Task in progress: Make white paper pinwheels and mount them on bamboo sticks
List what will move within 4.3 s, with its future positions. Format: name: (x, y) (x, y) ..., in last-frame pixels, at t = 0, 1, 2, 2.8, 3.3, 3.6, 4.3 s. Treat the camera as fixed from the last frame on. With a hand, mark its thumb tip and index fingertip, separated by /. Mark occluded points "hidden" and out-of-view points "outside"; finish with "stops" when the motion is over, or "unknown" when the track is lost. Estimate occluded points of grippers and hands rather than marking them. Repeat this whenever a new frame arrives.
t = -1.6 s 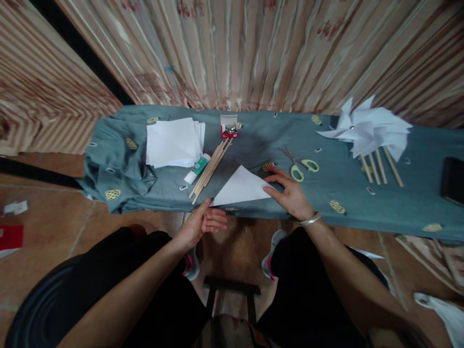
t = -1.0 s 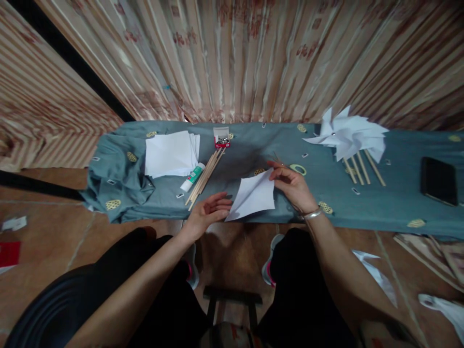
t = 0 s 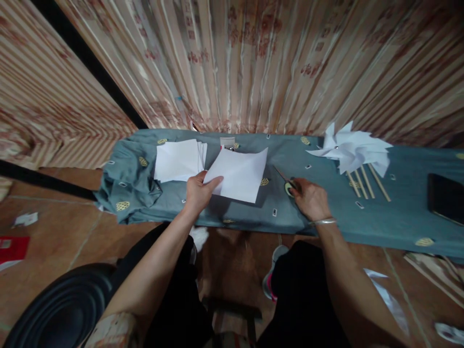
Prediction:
creased white paper square: (238, 174) (215, 158) (224, 162) stops
green-handled scissors: (287, 183) (265, 192) (256, 204) stops
left hand: (222, 178)/(218, 179) (203, 168)/(200, 172) (214, 175)/(209, 175) stops
right hand: (291, 188)/(291, 182) (264, 201)/(256, 194) (252, 216)/(244, 207) stops

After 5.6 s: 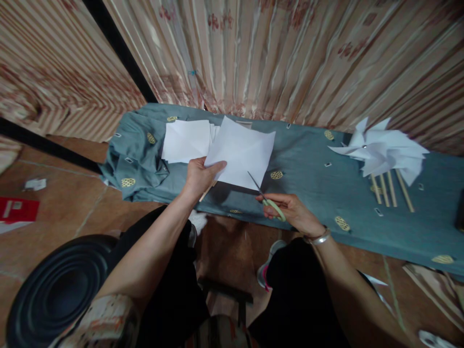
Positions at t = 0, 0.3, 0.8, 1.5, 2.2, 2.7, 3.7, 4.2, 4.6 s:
creased white paper square: (241, 154) (242, 155) (244, 156) (244, 157) (244, 160) (247, 162) (248, 164) (250, 165) (246, 157)
left hand: (229, 165)/(223, 164) (230, 166)/(224, 165) (231, 167)/(225, 165) (231, 167)/(226, 167) (232, 169)/(227, 169) (234, 170)/(229, 171) (237, 172)/(231, 173) (238, 173)/(232, 174) (234, 167)/(229, 169)
right hand: (262, 211)/(254, 201) (262, 210)/(254, 200) (261, 211)/(255, 200) (261, 211)/(257, 203) (261, 210)/(257, 203) (259, 212)/(260, 206) (260, 210)/(262, 206) (261, 210)/(263, 205) (267, 216)/(261, 209)

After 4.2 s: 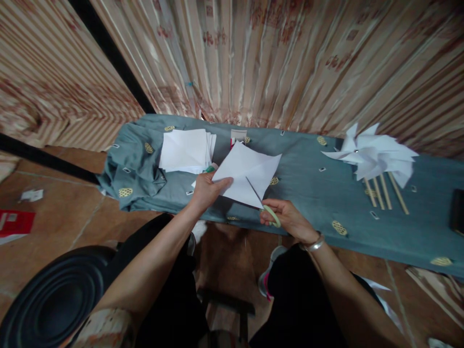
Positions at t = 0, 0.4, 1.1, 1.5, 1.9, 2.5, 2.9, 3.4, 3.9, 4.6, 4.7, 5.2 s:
creased white paper square: (246, 173) (242, 165) (255, 209) (277, 193) (303, 160) (259, 148) (228, 133) (239, 135) stops
green-handled scissors: (262, 204) (265, 207) (282, 194) (313, 184) (328, 170) (291, 163) (259, 196) (255, 200) (255, 198) stops
left hand: (234, 180)/(229, 182) (231, 175)/(226, 177) (241, 201)/(235, 205) (260, 185)/(248, 166) (317, 193)/(294, 178) (258, 166)/(252, 159) (232, 151)/(229, 148) (241, 153)/(236, 150) stops
right hand: (257, 217)/(260, 212) (264, 223)/(259, 216) (276, 199)/(280, 180) (300, 192)/(302, 179) (318, 168)/(318, 162) (275, 164)/(277, 166) (246, 202)/(248, 194) (243, 208)/(243, 206) (243, 205)/(244, 203) stops

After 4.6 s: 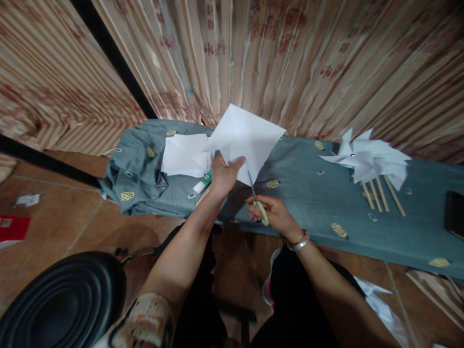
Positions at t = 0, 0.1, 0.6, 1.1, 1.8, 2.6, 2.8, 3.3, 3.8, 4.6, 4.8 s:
creased white paper square: (244, 142) (243, 142) (243, 142) (241, 142) (242, 143) (247, 146) (247, 147) (248, 147) (250, 150) stops
left hand: (244, 158)/(241, 155) (244, 158)/(241, 155) (243, 158)/(239, 156) (242, 158)/(239, 156) (241, 160)/(237, 155) (245, 164)/(242, 163) (245, 164)/(242, 162) (245, 165)/(242, 164) (249, 167)/(245, 165) stops

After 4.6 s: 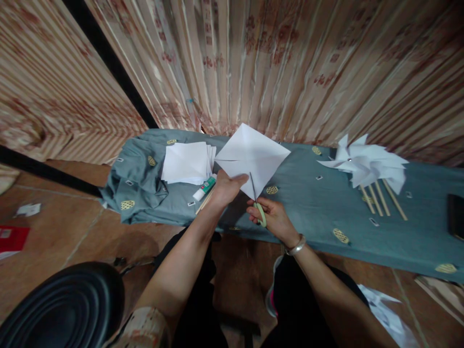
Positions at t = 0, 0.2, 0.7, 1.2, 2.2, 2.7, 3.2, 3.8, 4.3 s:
creased white paper square: (250, 159) (250, 158) (251, 159) (253, 161) (253, 161) (252, 161) (238, 152) (268, 183) (269, 190)
green-handled scissors: (257, 202) (257, 202) (258, 201) (259, 200) (259, 199) (259, 200) (268, 209) (308, 179) (299, 185)
left hand: (248, 175)/(245, 176) (248, 175)/(245, 174) (248, 176)/(246, 174) (250, 178)/(248, 174) (250, 180)/(247, 175) (250, 180)/(248, 177) (235, 169)/(231, 166) (251, 189)/(252, 188) (252, 192)/(256, 194)
right hand: (245, 210)/(246, 207) (245, 210)/(247, 207) (246, 209)/(247, 207) (247, 207)/(249, 207) (248, 205)/(249, 210) (247, 205)/(249, 210) (260, 221)/(261, 218) (304, 178)/(293, 182) (284, 191)/(285, 188)

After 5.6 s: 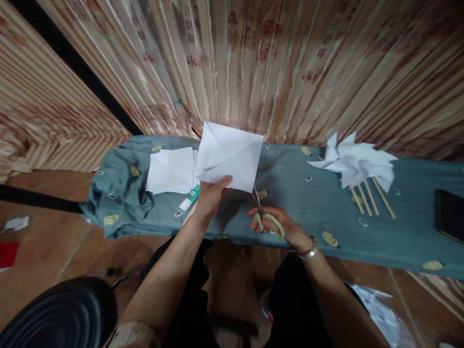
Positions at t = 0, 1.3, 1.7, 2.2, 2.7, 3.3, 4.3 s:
creased white paper square: (228, 157) (235, 162) (235, 162) (234, 162) (234, 162) (232, 163) (241, 167)
left hand: (235, 176)/(231, 173) (239, 182)/(234, 172) (238, 182)/(233, 173) (238, 181)/(234, 175) (237, 181)/(234, 183) (237, 181)/(233, 182) (243, 187)/(239, 188)

